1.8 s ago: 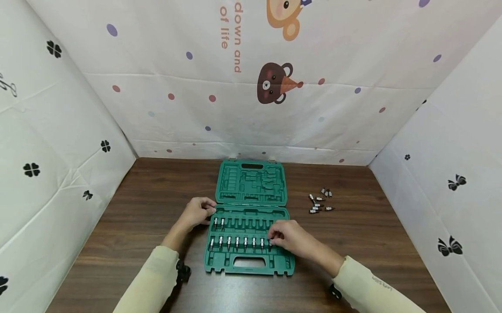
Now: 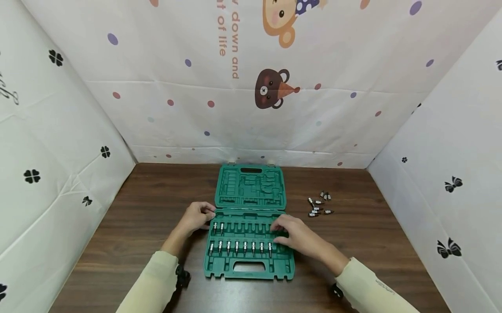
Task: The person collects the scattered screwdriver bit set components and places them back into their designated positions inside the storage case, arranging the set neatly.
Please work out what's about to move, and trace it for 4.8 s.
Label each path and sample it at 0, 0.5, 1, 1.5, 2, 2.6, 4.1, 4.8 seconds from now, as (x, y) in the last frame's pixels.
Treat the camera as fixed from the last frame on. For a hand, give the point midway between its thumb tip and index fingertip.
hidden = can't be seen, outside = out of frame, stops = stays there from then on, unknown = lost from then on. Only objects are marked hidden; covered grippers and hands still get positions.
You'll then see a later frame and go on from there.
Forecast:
silver socket bit: (329, 212) (329, 212) (328, 212) (328, 212) (328, 211) (327, 212) (312, 214) (296, 222)
right hand: (274, 238) (295, 223) (314, 215) (328, 209) (329, 212) (329, 214) (314, 216) (297, 224)

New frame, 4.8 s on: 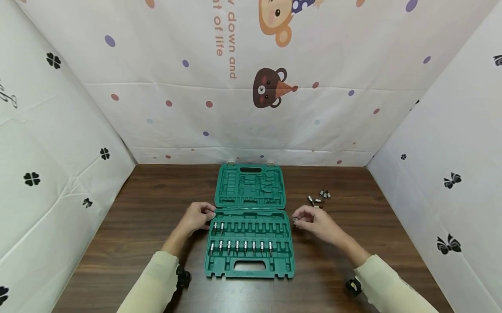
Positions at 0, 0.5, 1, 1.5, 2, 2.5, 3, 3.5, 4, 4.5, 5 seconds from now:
silver socket bit: (296, 221) (286, 229) (280, 239) (278, 245) stops
right hand: (297, 223) (287, 232) (281, 243) (279, 248) (278, 249) (277, 244) (277, 245) (277, 244) (282, 236) (294, 223) (304, 221)

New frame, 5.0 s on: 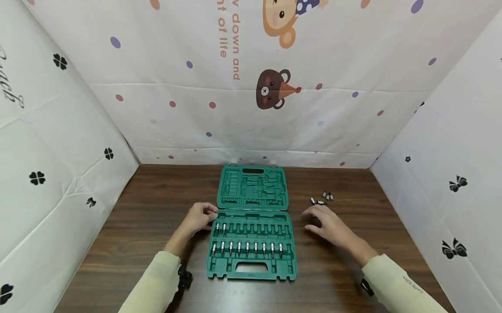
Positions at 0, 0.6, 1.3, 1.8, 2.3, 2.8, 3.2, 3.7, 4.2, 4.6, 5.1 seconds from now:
silver socket bit: (316, 215) (316, 215) (315, 215) (314, 215) (311, 214) (303, 214) (297, 215) (284, 219) (269, 219) (255, 219) (241, 219)
right hand: (307, 223) (313, 219) (314, 218) (314, 218) (312, 216) (305, 217) (298, 218) (285, 221) (268, 223) (255, 222) (241, 223)

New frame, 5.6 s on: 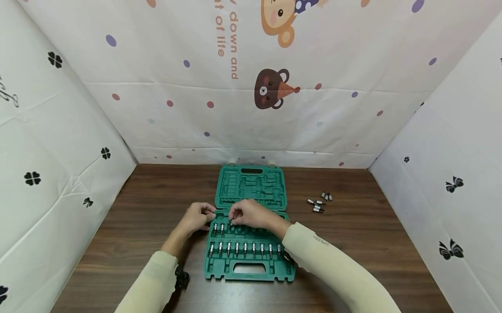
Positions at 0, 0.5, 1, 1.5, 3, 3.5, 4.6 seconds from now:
right hand: (231, 225) (227, 228) (227, 230) (227, 228) (230, 225) (239, 222) (288, 209)

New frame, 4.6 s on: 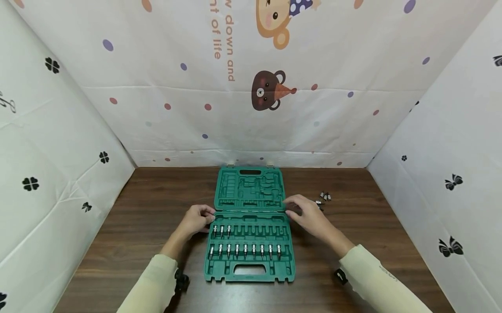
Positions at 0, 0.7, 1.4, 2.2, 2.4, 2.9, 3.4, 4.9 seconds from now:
silver socket bit: (316, 210) (316, 210) (316, 210) (316, 210) (315, 211) (313, 211) (310, 208) (275, 213)
right hand: (287, 210) (310, 207) (316, 213) (316, 213) (316, 213) (315, 214) (312, 210) (276, 211)

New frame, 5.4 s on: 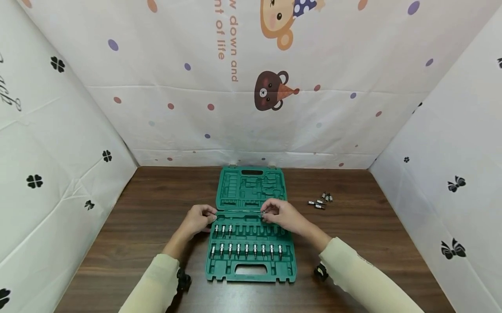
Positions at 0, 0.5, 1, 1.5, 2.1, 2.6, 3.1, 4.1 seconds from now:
silver socket bit: (263, 216) (249, 219) (240, 225) (237, 228) stops
right hand: (263, 215) (247, 222) (239, 229) stops

